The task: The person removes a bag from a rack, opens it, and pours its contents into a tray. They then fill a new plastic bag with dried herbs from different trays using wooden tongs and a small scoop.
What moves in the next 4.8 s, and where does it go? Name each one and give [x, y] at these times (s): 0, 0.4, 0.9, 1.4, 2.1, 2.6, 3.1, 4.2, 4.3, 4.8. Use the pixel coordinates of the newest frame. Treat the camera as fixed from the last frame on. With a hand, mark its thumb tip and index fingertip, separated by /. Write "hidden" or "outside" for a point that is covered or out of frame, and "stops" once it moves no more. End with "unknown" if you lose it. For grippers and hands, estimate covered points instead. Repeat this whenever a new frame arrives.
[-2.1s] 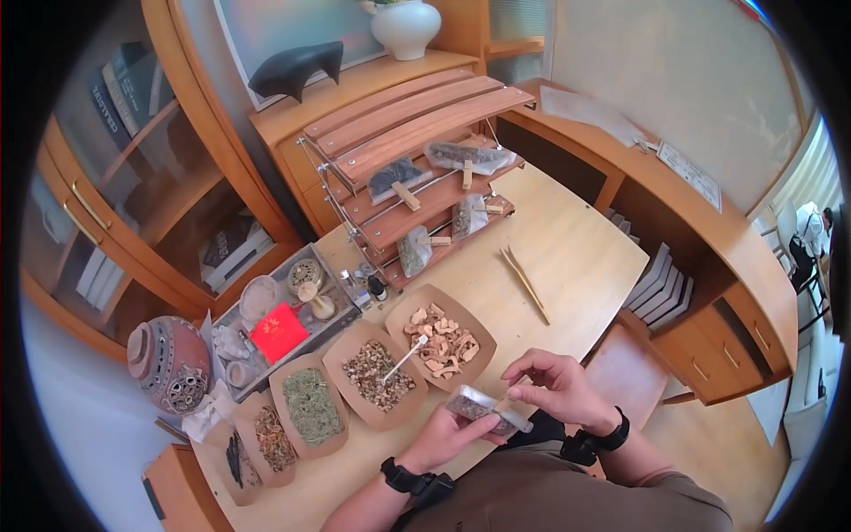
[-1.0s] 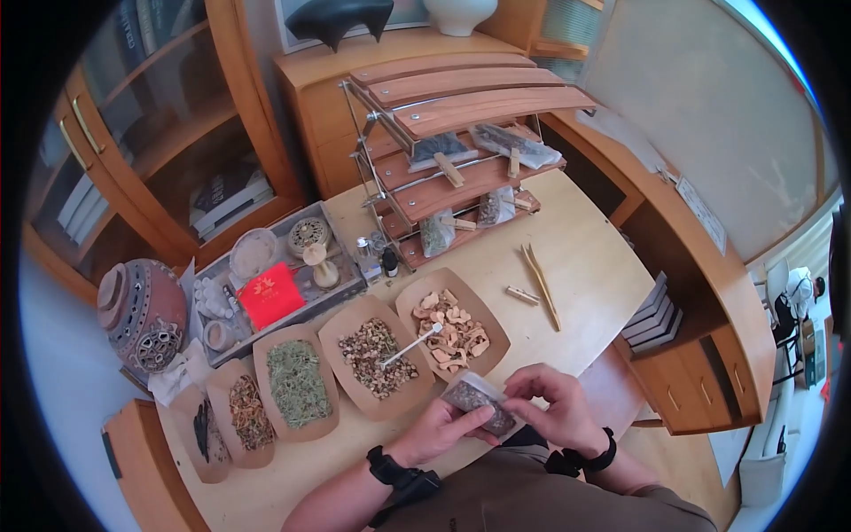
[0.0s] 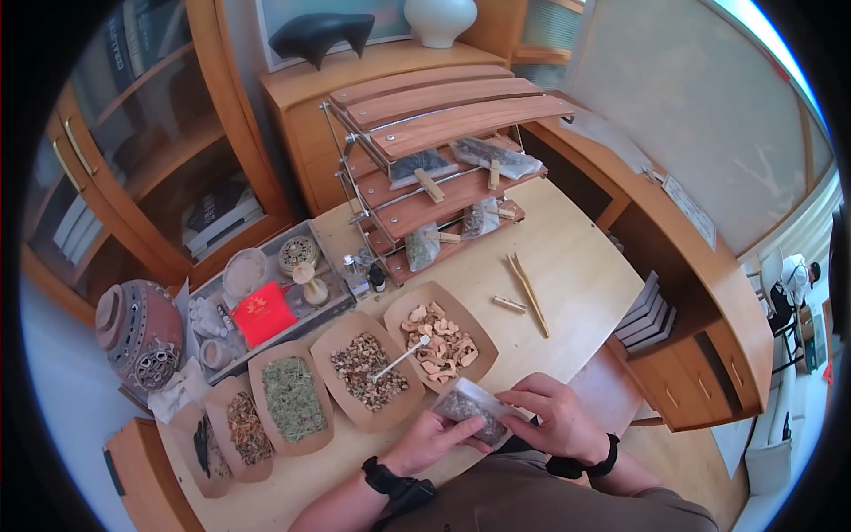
small clear bag of brown herbs: [475, 411] [484, 410] [490, 409] [471, 405] [484, 406] [492, 413] [494, 416] [482, 454] [475, 457] [473, 453]
left hand: [478, 418]/[491, 408] [489, 424]/[498, 403] [481, 421]/[500, 402] [471, 414]/[488, 409] [474, 416]/[490, 403] [477, 424]/[494, 412] [476, 424]/[488, 406] [467, 481]/[504, 415] [466, 470]/[506, 415] [463, 447]/[507, 413]
right hand: [507, 423]/[499, 402] [512, 408]/[507, 396] [515, 393]/[527, 390] [502, 410]/[503, 398] [516, 390]/[514, 374] [521, 390]/[519, 382] [528, 405]/[528, 376] [507, 439]/[491, 436] [504, 441]/[494, 436] [503, 443]/[502, 436]

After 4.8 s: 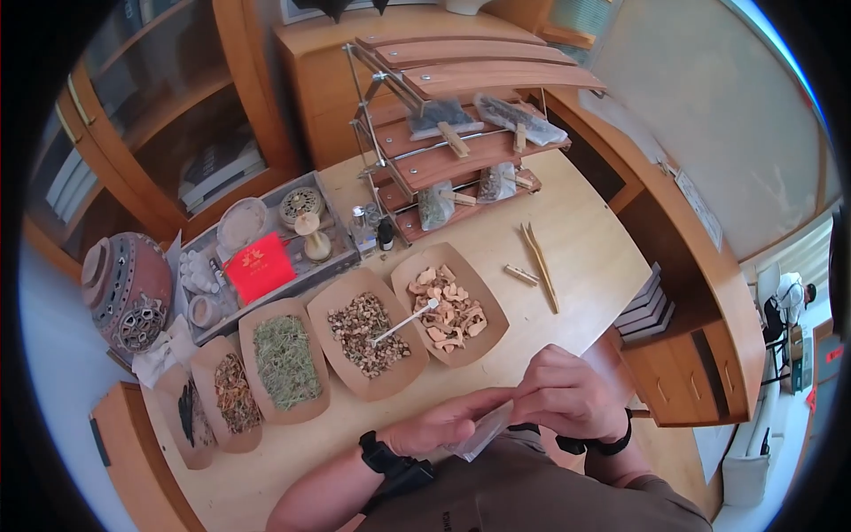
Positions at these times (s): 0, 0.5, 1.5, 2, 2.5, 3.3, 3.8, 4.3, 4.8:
small clear bag of brown herbs: [483, 431] [488, 413] [489, 433] [480, 453] [492, 443] [497, 427] [492, 437] outside outside
left hand: [475, 423]/[516, 389] [495, 448]/[478, 415] [489, 421]/[471, 427] [493, 442]/[476, 436] [484, 432]/[473, 432] [477, 419]/[462, 420] [494, 509]/[488, 364] outside/[334, 488] outside/[238, 514]
right hand: [517, 422]/[518, 413] [527, 418]/[526, 411] [539, 432]/[525, 426] [527, 442]/[513, 434] [529, 448]/[513, 437] [533, 454]/[522, 445] [532, 447]/[523, 445] outside [286, 513]/[259, 506]

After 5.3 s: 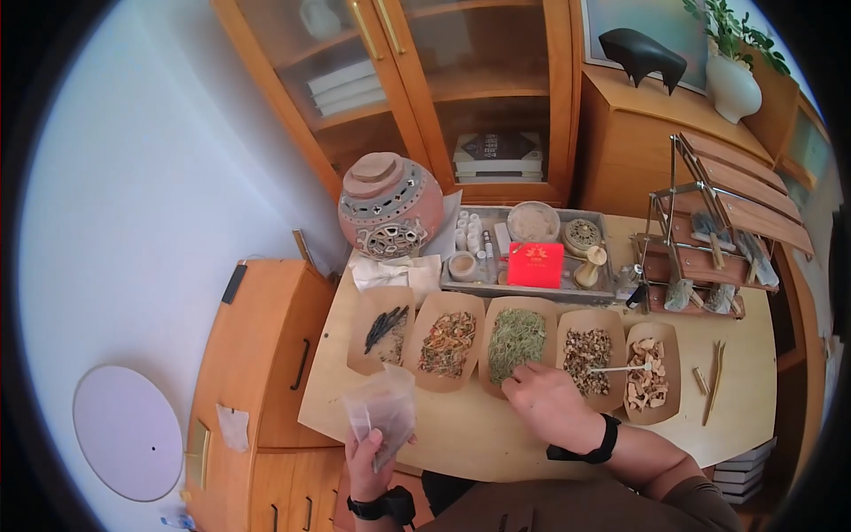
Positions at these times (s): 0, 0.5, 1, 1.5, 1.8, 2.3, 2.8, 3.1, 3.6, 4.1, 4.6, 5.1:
small clear bag of brown herbs: [382, 415] [390, 393] [408, 370] [417, 349] [433, 350] [446, 339] [448, 338] [444, 341] [431, 346] [436, 347] [440, 343] [451, 338]
left hand: [373, 431]/[377, 396] [380, 411]/[386, 378] [399, 370]/[410, 368] [425, 371]/[407, 346] [434, 379]/[425, 329] [420, 368]/[452, 316] [417, 365]/[460, 322] [412, 368]/[457, 327] [405, 370]/[432, 321] [420, 376]/[429, 313] [430, 380]/[440, 314] [438, 368]/[451, 307]
right hand: [523, 401]/[521, 396] [519, 426]/[517, 416] [481, 477]/[472, 469] [483, 471]/[475, 465] stops

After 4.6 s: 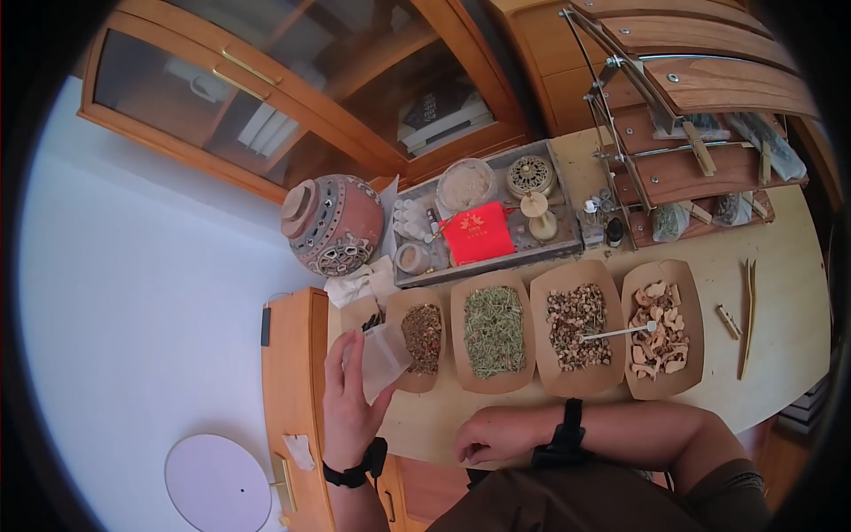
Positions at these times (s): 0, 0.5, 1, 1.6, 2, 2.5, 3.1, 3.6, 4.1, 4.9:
small clear bag of brown herbs: [382, 358] [390, 351] [361, 361] [368, 363] [373, 358] [366, 358] [365, 363] [407, 396] [392, 428] [453, 453]
left hand: [391, 391]/[362, 336] [393, 380]/[372, 326] [364, 373]/[327, 340] [368, 378]/[330, 353] [370, 376]/[337, 350] [347, 374]/[327, 358] [342, 383]/[329, 363] [385, 416]/[361, 389] [403, 445]/[409, 438] [463, 456]/[463, 448]
right hand: [474, 462]/[464, 458] [474, 463]/[465, 459] [473, 463]/[463, 458] [474, 463]/[464, 459] [474, 463]/[463, 459] [472, 464]/[461, 460] [472, 465]/[462, 460] [457, 464]/[454, 446] [449, 439]/[444, 439] [496, 450]/[495, 440]

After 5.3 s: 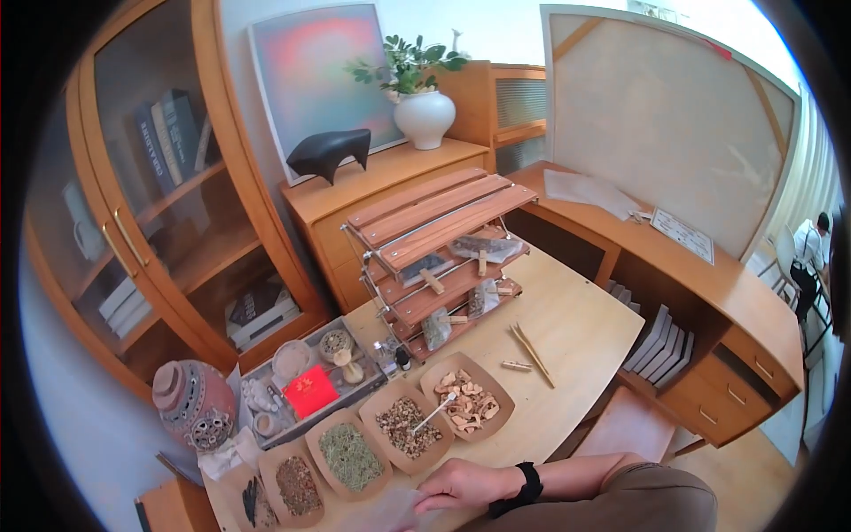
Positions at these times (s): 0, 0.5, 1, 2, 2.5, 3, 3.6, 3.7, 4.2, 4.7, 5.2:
small clear bag of brown herbs: [380, 512] [405, 474] [460, 431] [565, 329] [532, 330] [521, 327] stops
large clear bag of mixed dark herbs: [485, 247] [485, 247] [485, 247] [485, 247] [485, 247] [485, 247] [485, 247] [485, 247] [485, 247] [480, 246] [448, 406]
wooden clothespin: [483, 262] [483, 262] [483, 262] [483, 262] [483, 262] [483, 262] [483, 262] [483, 262] [483, 291] [482, 328] [481, 377]
wooden tongs: [533, 355] [533, 355] [533, 355] [533, 355] [514, 363] [503, 364] stops
left hand: [410, 531]/[403, 518] [400, 488]/[405, 486] [441, 435]/[446, 432] [500, 476]/[504, 472] [503, 479]/[504, 471] [503, 481]/[506, 472] [501, 480]/[500, 473] [502, 481]/[500, 474] [503, 482]/[505, 472] [503, 479]/[499, 474] [471, 454]/[474, 429]
right hand: [421, 511]/[415, 505] [437, 459]/[435, 458] [494, 415]/[487, 416] [592, 331]/[582, 335] [551, 343]/[559, 331] [553, 348]/[559, 326] [558, 332]/[562, 313] [544, 319]/[545, 314] [497, 285]/[475, 263] [506, 261]/[498, 252] [485, 387]/[472, 361]

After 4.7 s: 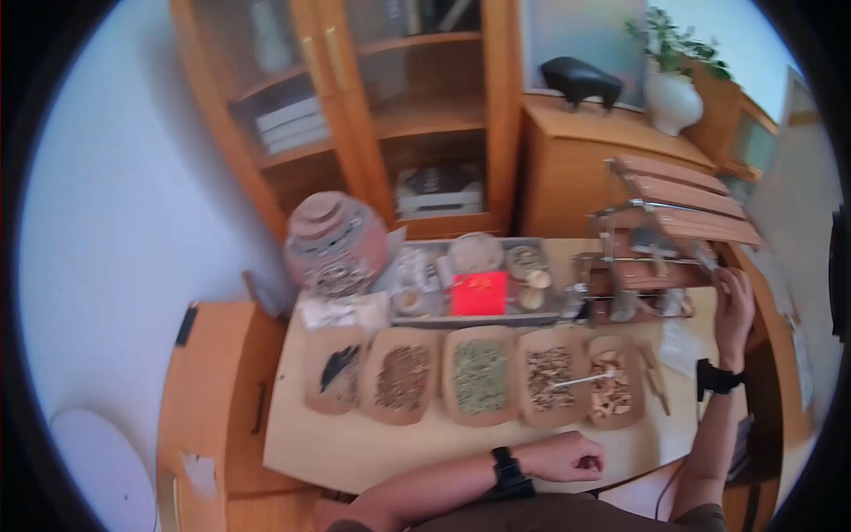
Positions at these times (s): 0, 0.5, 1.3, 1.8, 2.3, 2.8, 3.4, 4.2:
large clear bag of mixed dark herbs: [702, 257] [622, 386] [546, 425] [536, 426] [530, 417] [487, 417] [515, 427] [463, 437]
wooden clothespin: [687, 333] [675, 377] [647, 390] [679, 391] stops
left hand: [598, 476]/[596, 470] [614, 441]/[627, 420] [561, 440]/[569, 423] [549, 435]/[556, 417] [536, 418]/[542, 399] [491, 424]/[481, 392] [478, 414]/[467, 404] [420, 425]/[415, 436]
right hand: [720, 285]/[720, 273] [672, 388]/[678, 358] [655, 395]/[652, 383] [683, 400]/[690, 387] [593, 435]/[595, 402] [533, 393]/[517, 383] [546, 421]/[538, 399] [475, 405]/[483, 398]

